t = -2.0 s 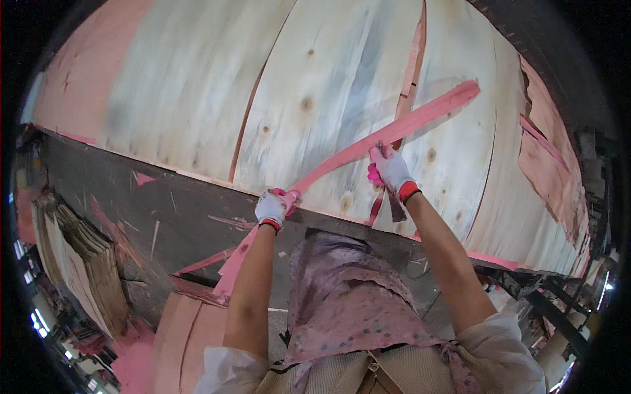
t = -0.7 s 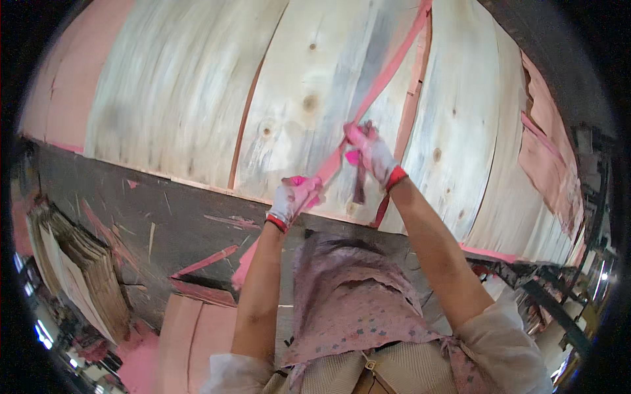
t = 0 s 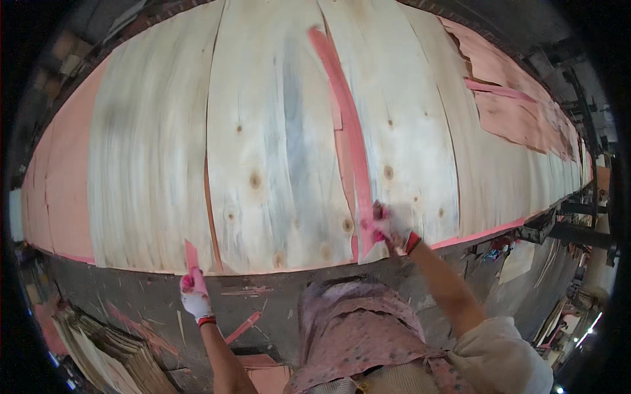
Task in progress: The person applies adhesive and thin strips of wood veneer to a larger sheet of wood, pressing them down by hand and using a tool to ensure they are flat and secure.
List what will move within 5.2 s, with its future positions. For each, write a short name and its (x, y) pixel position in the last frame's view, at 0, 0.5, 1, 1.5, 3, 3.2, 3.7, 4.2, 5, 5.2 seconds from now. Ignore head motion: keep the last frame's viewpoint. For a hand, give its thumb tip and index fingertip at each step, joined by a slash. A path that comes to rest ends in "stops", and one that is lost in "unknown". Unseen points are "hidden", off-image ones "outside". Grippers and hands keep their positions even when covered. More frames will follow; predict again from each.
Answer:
long pink veneer strip: (353, 133) (353, 138) (359, 145) (341, 138) (350, 147) stops
short pink veneer offcut: (193, 261) (291, 169) (331, 157) (306, 183) (243, 358) (305, 390) (391, 377) (405, 378) stops
metal scraper knife: (385, 227) (372, 228) (374, 231) (363, 240) (358, 250) (355, 262) (303, 341) outside outside outside
left hand: (199, 272)/(197, 276) (295, 183)/(280, 180) (341, 153)/(340, 131) (342, 169)/(342, 149) (249, 349)/(244, 342) (299, 380)/(296, 374) (379, 388)/(376, 382) outside outside outside
right hand: (364, 224)/(369, 215) (354, 225)/(355, 215) (359, 231)/(357, 221) (349, 242)/(349, 236) (351, 222)/(343, 222) (325, 255)/(324, 250) (289, 351)/(288, 346) outside outside outside

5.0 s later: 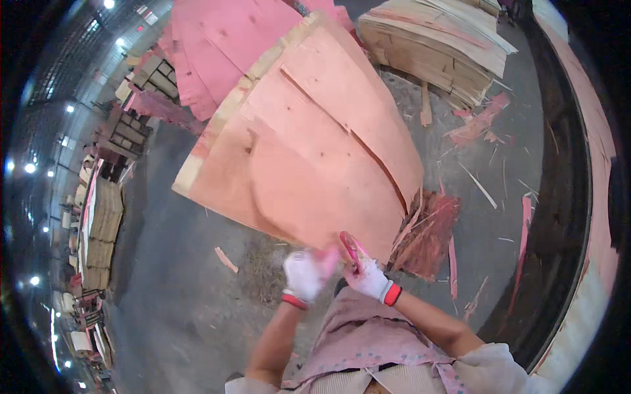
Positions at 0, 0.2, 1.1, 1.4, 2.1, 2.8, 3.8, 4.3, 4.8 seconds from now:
metal scraper knife: (350, 252) (377, 261) (430, 293) (438, 293) (449, 320) hidden hidden hidden hidden
wide pink veneer sheet: (311, 167) (356, 188) (468, 231) (473, 228) (472, 224) hidden hidden hidden outside
narrow pink veneer sheet: (363, 123) (363, 123) (381, 116) (364, 120) (389, 131) (515, 205) hidden hidden hidden
left hand: (328, 251)/(319, 261) (380, 255)/(369, 254) (386, 172)/(381, 163) (284, 90)/(295, 85) (373, 25)/(371, 30) unknown
right hand: (352, 257)/(349, 246) (385, 249)/(382, 241) (435, 280)/(438, 282) (448, 280)/(454, 277) (449, 303)/(456, 305) unknown

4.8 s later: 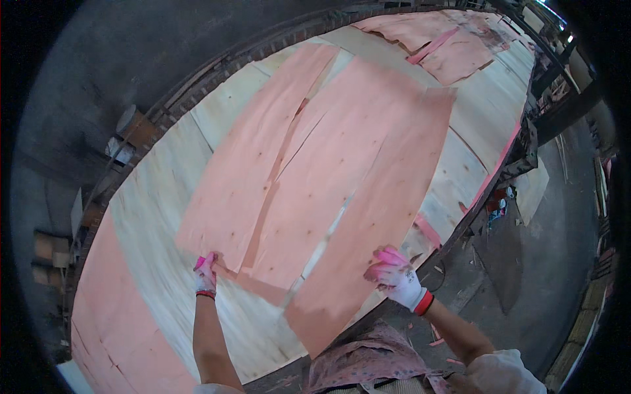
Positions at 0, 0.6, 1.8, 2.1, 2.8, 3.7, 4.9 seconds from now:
metal scraper knife: hidden hidden (282, 165) (270, 159) (253, 132) (234, 141) (321, 387)
wide pink veneer sheet: (350, 187) (343, 202) (351, 188) stops
narrow pink veneer sheet: (256, 148) (224, 156) (268, 118) (261, 113) (244, 98) (274, 62) (274, 62)
left hand: (210, 254)/(212, 254) (179, 220)/(184, 219) (213, 235)/(190, 231) (226, 243)/(202, 239) (231, 257)/(226, 256) (230, 242)/(206, 238) (221, 351)/(229, 355)
right hand: (380, 284)/(371, 273) (406, 270)/(416, 252) (267, 137)/(271, 139) (255, 132)/(260, 137) (242, 109)/(249, 106) (244, 117)/(241, 118) (316, 393)/(315, 384)

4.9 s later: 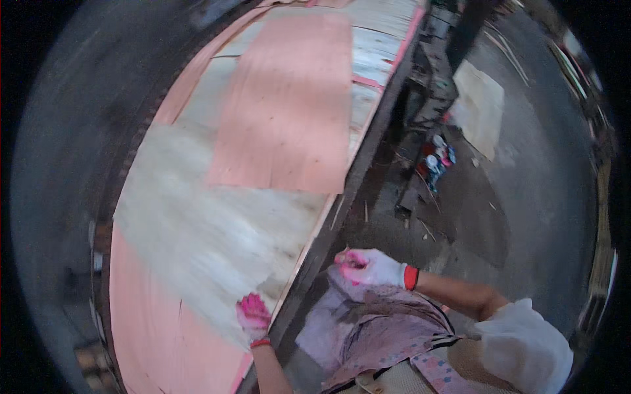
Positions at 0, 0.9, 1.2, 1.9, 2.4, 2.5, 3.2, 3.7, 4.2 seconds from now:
metal scraper knife: (347, 261) (364, 94) (363, 90) (337, 54) (310, 62) (308, 65) (309, 74) (320, 77) (322, 85)
wide pink veneer sheet: (291, 108) (294, 94) (294, 97) (281, 73) (261, 66) (257, 68) (256, 72) (248, 78) (247, 83)
left hand: (237, 303)/(247, 303) (253, 204)/(266, 205) (257, 213)/(267, 209) (220, 200)/(227, 199) (167, 157)/(175, 158) (165, 153)/(173, 154) (203, 144)/(205, 150) (192, 161)/(194, 157) (302, 274)/(295, 282)
right hand: (345, 273)/(338, 264) (342, 76)/(346, 83) (345, 74)/(354, 77) (330, 39)/(332, 42) (306, 49)/(308, 47) (303, 52)/(304, 50) (309, 54)/(310, 57) (316, 55)/(317, 59) (317, 56)/(315, 60)

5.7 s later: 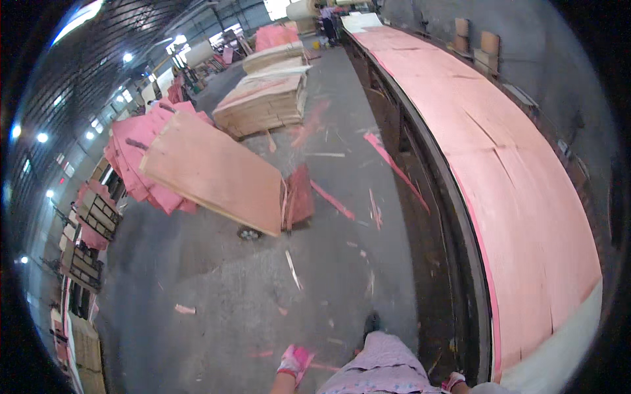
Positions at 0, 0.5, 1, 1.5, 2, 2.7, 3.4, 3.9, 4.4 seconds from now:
metal scraper knife: hidden (406, 238) (416, 201) (370, 121) (330, 80) (310, 67) (307, 60) (303, 74) (298, 54)
narrow whitish veneer sheets: (276, 74) (276, 74) (276, 74) (276, 74) (276, 74) (281, 73) (261, 94) (263, 93) (254, 92)
left hand: (295, 345)/(302, 346) (292, 305)/(290, 306) (307, 155)/(309, 157) (296, 153)/(298, 156) (297, 93)/(298, 96) (292, 67)/(293, 70) (278, 71)/(277, 75) (297, 68)/(295, 72) (283, 65)/(284, 67)
right hand: (442, 381)/(445, 378) (400, 222)/(399, 225) (417, 196)/(419, 195) (370, 116)/(371, 120) (325, 75)/(327, 78) (305, 67)/(306, 68) (301, 61)/(301, 63) (296, 75)/(298, 76) (292, 55)/(292, 57)

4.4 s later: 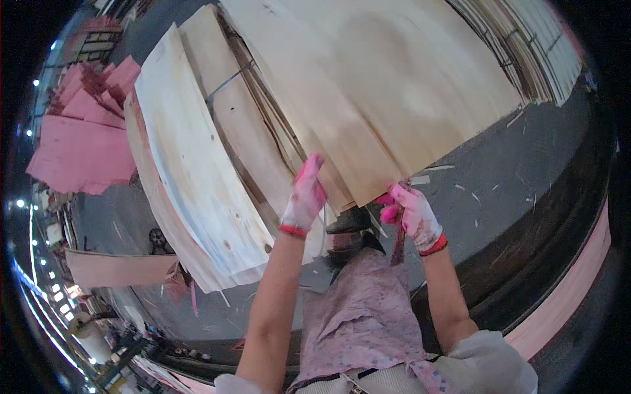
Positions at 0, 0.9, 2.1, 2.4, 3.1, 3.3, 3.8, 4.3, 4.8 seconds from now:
metal scraper knife: (400, 231) (416, 246) (209, 334) (190, 352) (196, 370) (178, 355) (176, 353) (197, 370) (197, 370)
large beige veneer sheets: (375, 84) (289, 112) (154, 383) outside outside outside outside outside outside
left hand: (319, 161)/(324, 158) (238, 248)/(244, 234) outside outside (233, 383)/(238, 383) (224, 380)/(234, 386) (229, 383)/(232, 384) (228, 367)/(230, 367) (225, 367)/(228, 365)
right hand: (401, 185)/(390, 186) (444, 230)/(423, 219) (184, 327)/(185, 323) (169, 348)/(172, 347) (193, 374)/(197, 373) (178, 358)/(181, 358) (180, 359)/(182, 357) (201, 373)/(202, 371) (200, 371)/(200, 371)

